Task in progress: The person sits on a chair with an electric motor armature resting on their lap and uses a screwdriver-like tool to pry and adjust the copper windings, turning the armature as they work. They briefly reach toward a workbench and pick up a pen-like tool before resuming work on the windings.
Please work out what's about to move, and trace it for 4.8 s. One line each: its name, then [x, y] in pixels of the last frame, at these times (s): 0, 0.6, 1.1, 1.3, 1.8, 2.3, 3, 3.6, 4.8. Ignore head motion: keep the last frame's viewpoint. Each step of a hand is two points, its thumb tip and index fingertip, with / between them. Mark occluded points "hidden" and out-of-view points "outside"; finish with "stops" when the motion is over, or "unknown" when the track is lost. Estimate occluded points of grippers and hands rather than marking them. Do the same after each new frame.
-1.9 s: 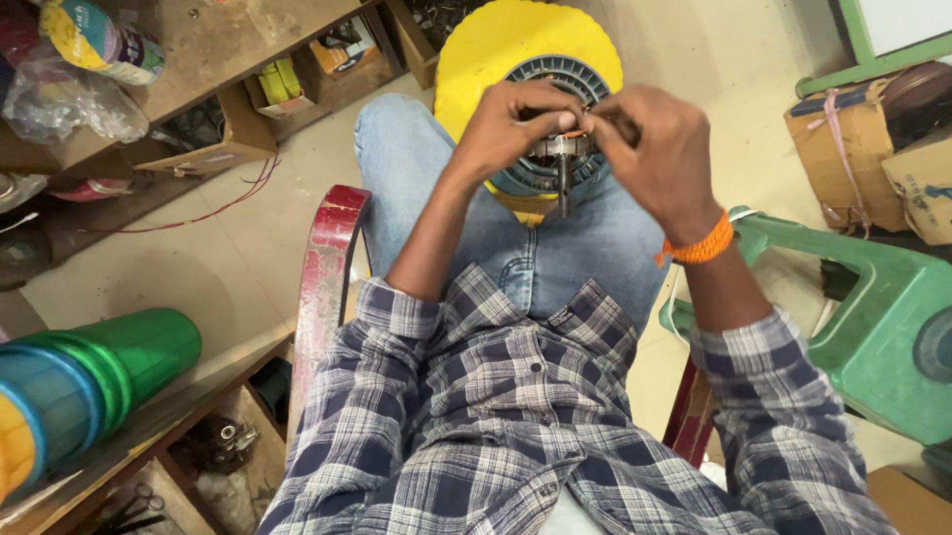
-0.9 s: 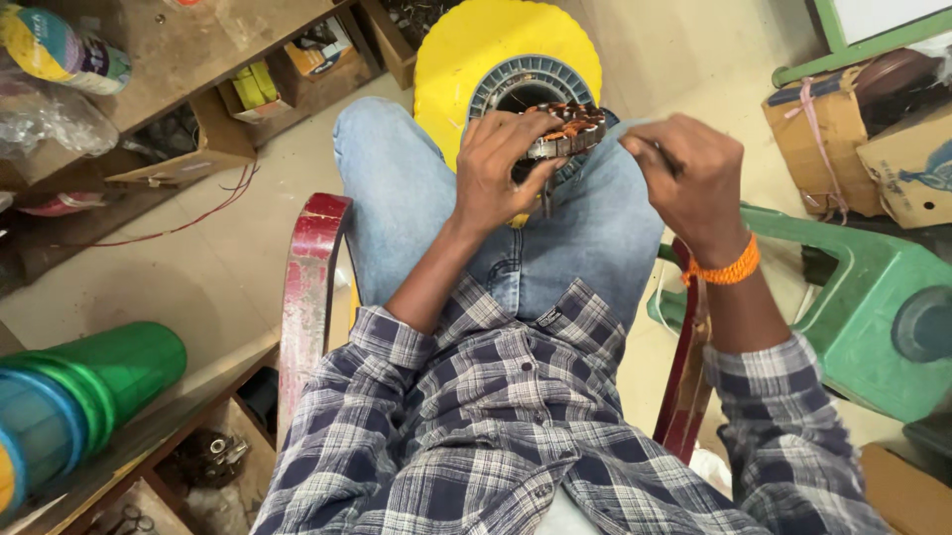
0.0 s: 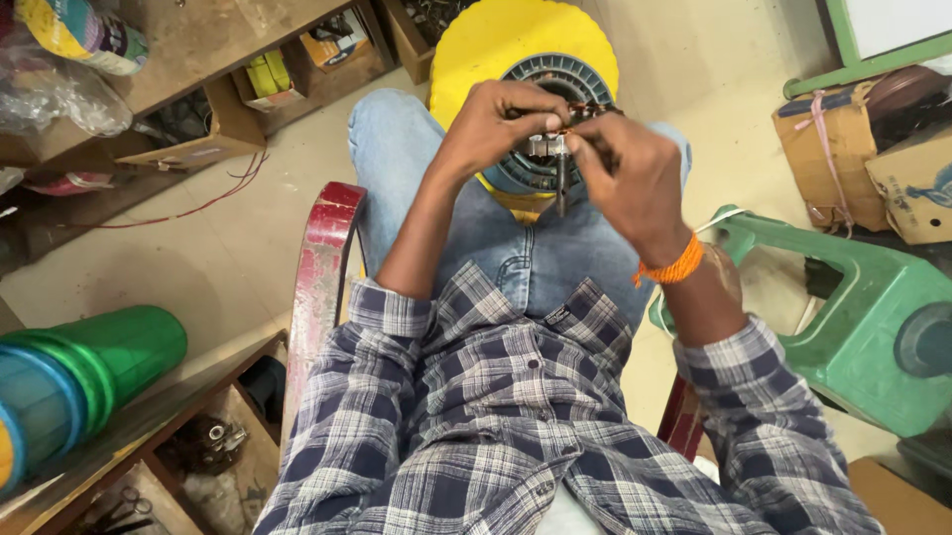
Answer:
motor armature with copper windings: [562, 134] [566, 135] [559, 134] [556, 135] [566, 137] [554, 122] [545, 148] [534, 134] [531, 161]
thin dark pen-like tool: [598, 149] [596, 176] [581, 192] [570, 213] [645, 135] [597, 81] [565, 193] [568, 190] [563, 128]
left hand: [555, 121]/[563, 115] [550, 130]/[559, 121] [544, 129]/[553, 117] [552, 169]/[555, 127] [563, 161]/[558, 129] [569, 123]/[547, 91] [527, 139]/[535, 132] [535, 155]/[536, 111] [542, 135]/[549, 125]
right hand: [575, 136]/[582, 132] [573, 173]/[584, 163] [559, 183]/[562, 181] [551, 200]/[555, 200] [617, 122]/[627, 121] [566, 79]/[590, 82] [542, 182]/[552, 184] [554, 174]/[554, 168] [541, 124]/[555, 124]

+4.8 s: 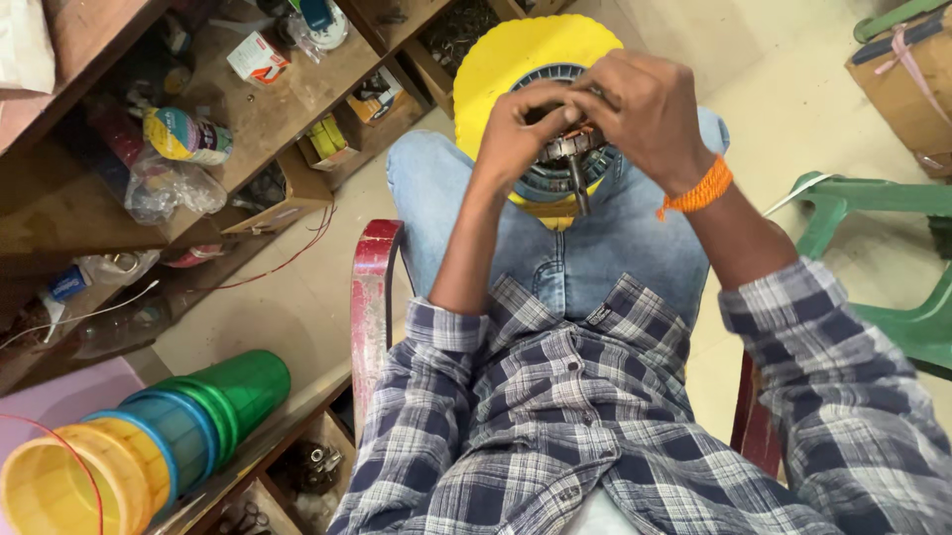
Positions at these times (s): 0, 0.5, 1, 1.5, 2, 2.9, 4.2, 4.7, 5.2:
thin dark pen-like tool: [599, 94] [604, 187] [660, 138] [602, 87] [591, 174] [649, 178] [605, 117] [600, 116] [586, 86]
left hand: [579, 110]/[587, 98] [554, 131]/[565, 120] [582, 154]/[567, 121] [577, 142]/[562, 108] [555, 137]/[559, 124] [577, 173]/[568, 128] [581, 159]/[562, 127] [579, 158]/[561, 126] [577, 149]/[554, 116]
right hand: [574, 95]/[590, 91] [579, 185]/[589, 185] [630, 135]/[635, 128] [573, 92]/[587, 80] [566, 167]/[579, 168] [620, 170]/[621, 161] [586, 119]/[598, 118] [577, 116]/[594, 115] [562, 87]/[577, 83]

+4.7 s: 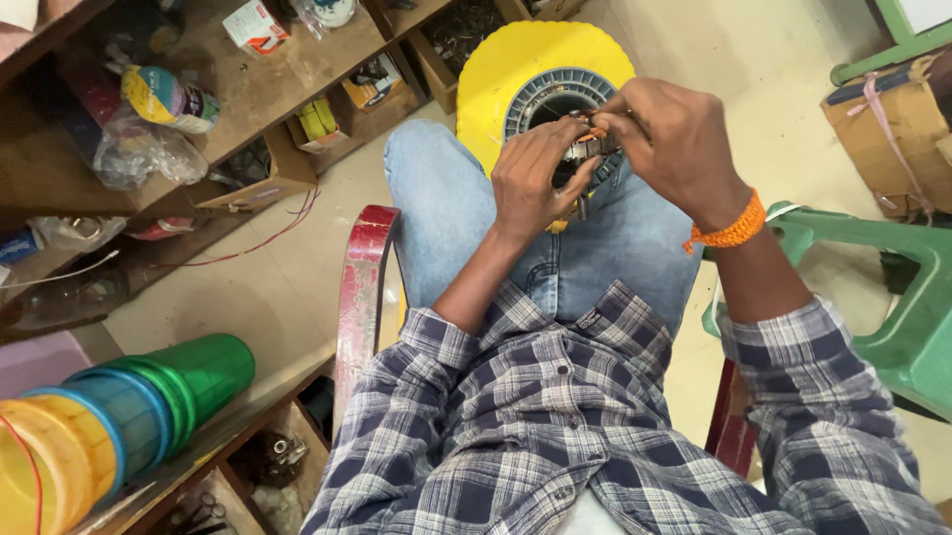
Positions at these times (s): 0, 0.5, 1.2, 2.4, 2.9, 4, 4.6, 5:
motor armature with copper windings: [577, 143] [577, 144] [576, 136] [568, 137] [565, 123] [564, 141] [563, 137] [564, 133]
thin dark pen-like tool: [625, 117] [609, 88] [592, 187] [612, 111] [599, 80] [582, 188] [581, 192] [617, 203]
left hand: [593, 160]/[581, 125] [593, 150]/[573, 114] [566, 130]/[573, 119] [586, 156]/[571, 107] [587, 121]/[567, 100] [540, 136]/[554, 127] [542, 134]/[553, 125] [575, 168]/[571, 112]
right hand: [602, 116]/[618, 117] [585, 85]/[600, 83] [569, 178]/[580, 185] [592, 110]/[600, 110] [575, 83]/[582, 78] [556, 176]/[560, 175] [557, 177]/[556, 175] [596, 188]/[595, 183]

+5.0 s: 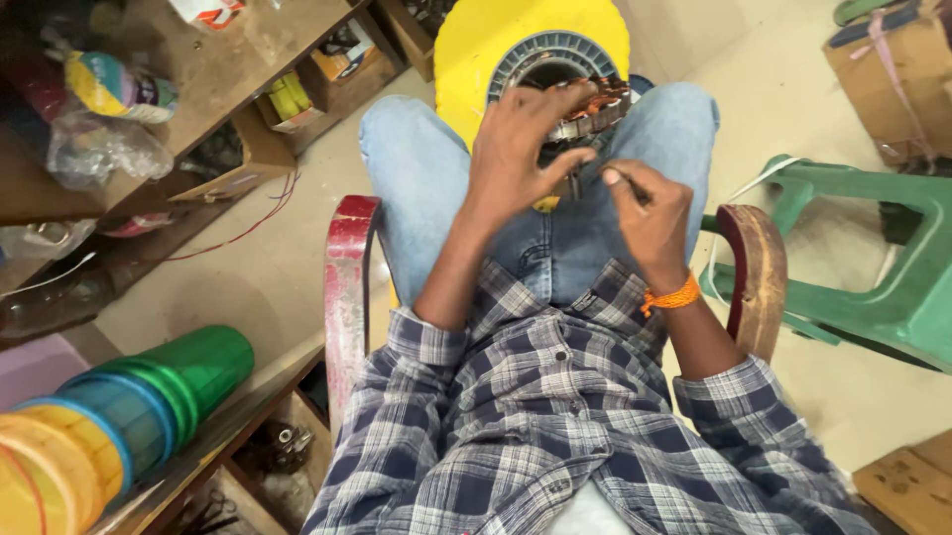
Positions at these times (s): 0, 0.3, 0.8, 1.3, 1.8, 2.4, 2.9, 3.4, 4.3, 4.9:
thin dark pen-like tool: [634, 186] [677, 144] [618, 63] [606, 87] [629, 83] [616, 178] [650, 94] [603, 60] [680, 140] [611, 54]
left hand: [590, 154]/[584, 91] [585, 140]/[579, 90] [592, 140]/[578, 88] [575, 99]/[587, 81] [576, 89]/[582, 81] [566, 131]/[566, 84] [584, 128]/[564, 94] [586, 88]/[579, 60] [585, 143]/[574, 97] [581, 131]/[560, 92]
right hand: [610, 171]/[609, 165] [641, 132]/[649, 128] [594, 60]/[601, 59] [579, 84]/[596, 78] [601, 81]/[613, 79] [592, 166]/[590, 162] [621, 90]/[626, 86] [574, 64]/[598, 55] [650, 136]/[648, 130] [585, 56]/[597, 49]

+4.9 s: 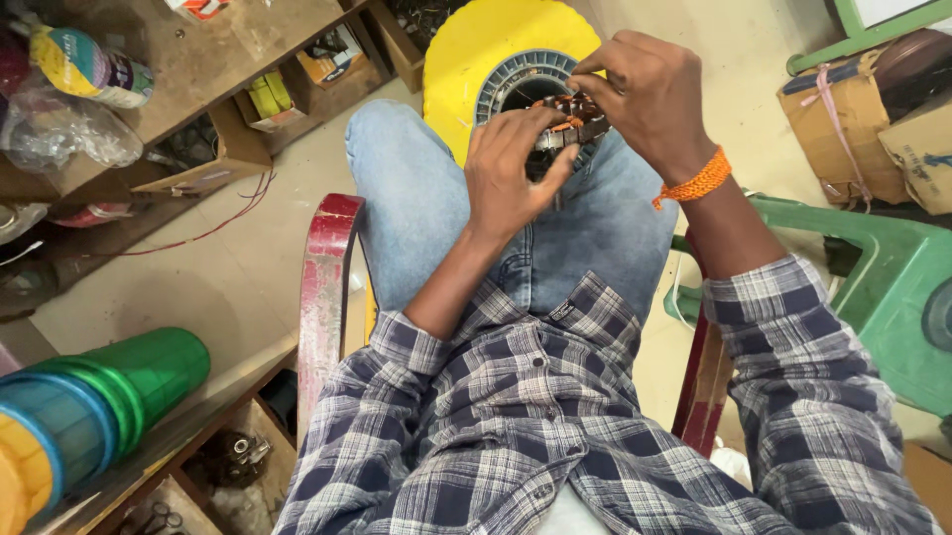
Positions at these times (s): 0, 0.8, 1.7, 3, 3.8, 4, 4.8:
motor armature with copper windings: [564, 126] [554, 131] [556, 131] [557, 131] [546, 135] [554, 130] [559, 133]
thin dark pen-like tool: [601, 80] [583, 183] [601, 73] [647, 133] [583, 136] [580, 176] [616, 125]
left hand: [570, 148]/[553, 111] [542, 126]/[548, 113] [564, 151]/[551, 109] [563, 156]/[557, 115] [541, 124]/[549, 111] [541, 129]/[549, 116] [565, 162]/[558, 114]
right hand: [577, 80]/[588, 74] [562, 175]/[562, 171] [578, 73]/[585, 68] [633, 127]/[633, 126] [558, 132]/[568, 127] [557, 171]/[565, 169] [596, 125]/[604, 121]

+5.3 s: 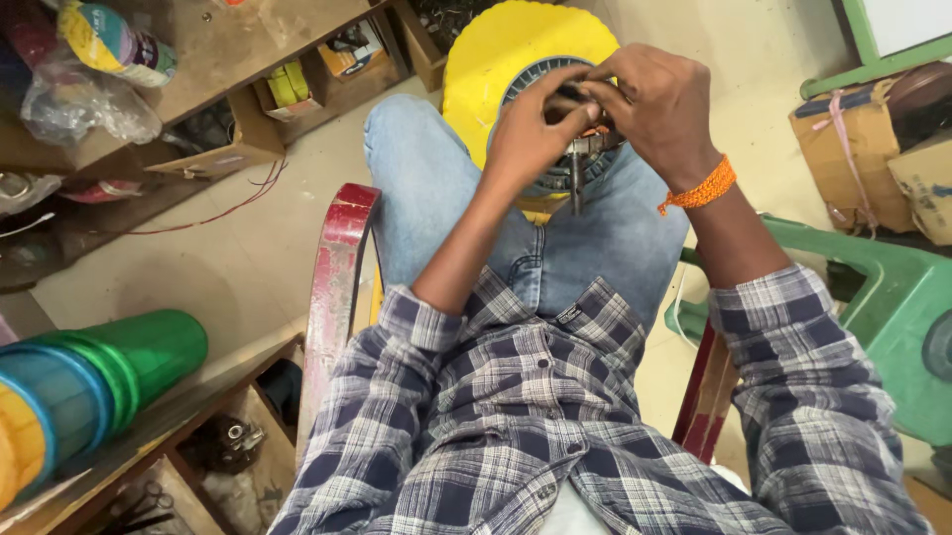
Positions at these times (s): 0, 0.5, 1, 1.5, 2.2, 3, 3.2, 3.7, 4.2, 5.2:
thin dark pen-like tool: [607, 85] [606, 188] [689, 158] [615, 90] [596, 195] [637, 117] [616, 104] [605, 168] [591, 208] [632, 126]
left hand: [597, 113]/[593, 77] [564, 131]/[572, 121] [591, 161]/[583, 124] [589, 146]/[580, 115] [562, 134]/[570, 125] [584, 165]/[579, 127] [586, 147]/[568, 110] [563, 135]/[569, 122] [558, 143]/[567, 130] [587, 165]/[579, 129]
right hand: [589, 84]/[602, 80] [579, 184]/[590, 182] [662, 147]/[672, 146] [593, 88]/[607, 83] [573, 189]/[580, 187] [605, 111]/[619, 110] [588, 101]/[602, 96] [582, 162]/[587, 151] [571, 199]/[570, 191] [607, 123]/[621, 125]

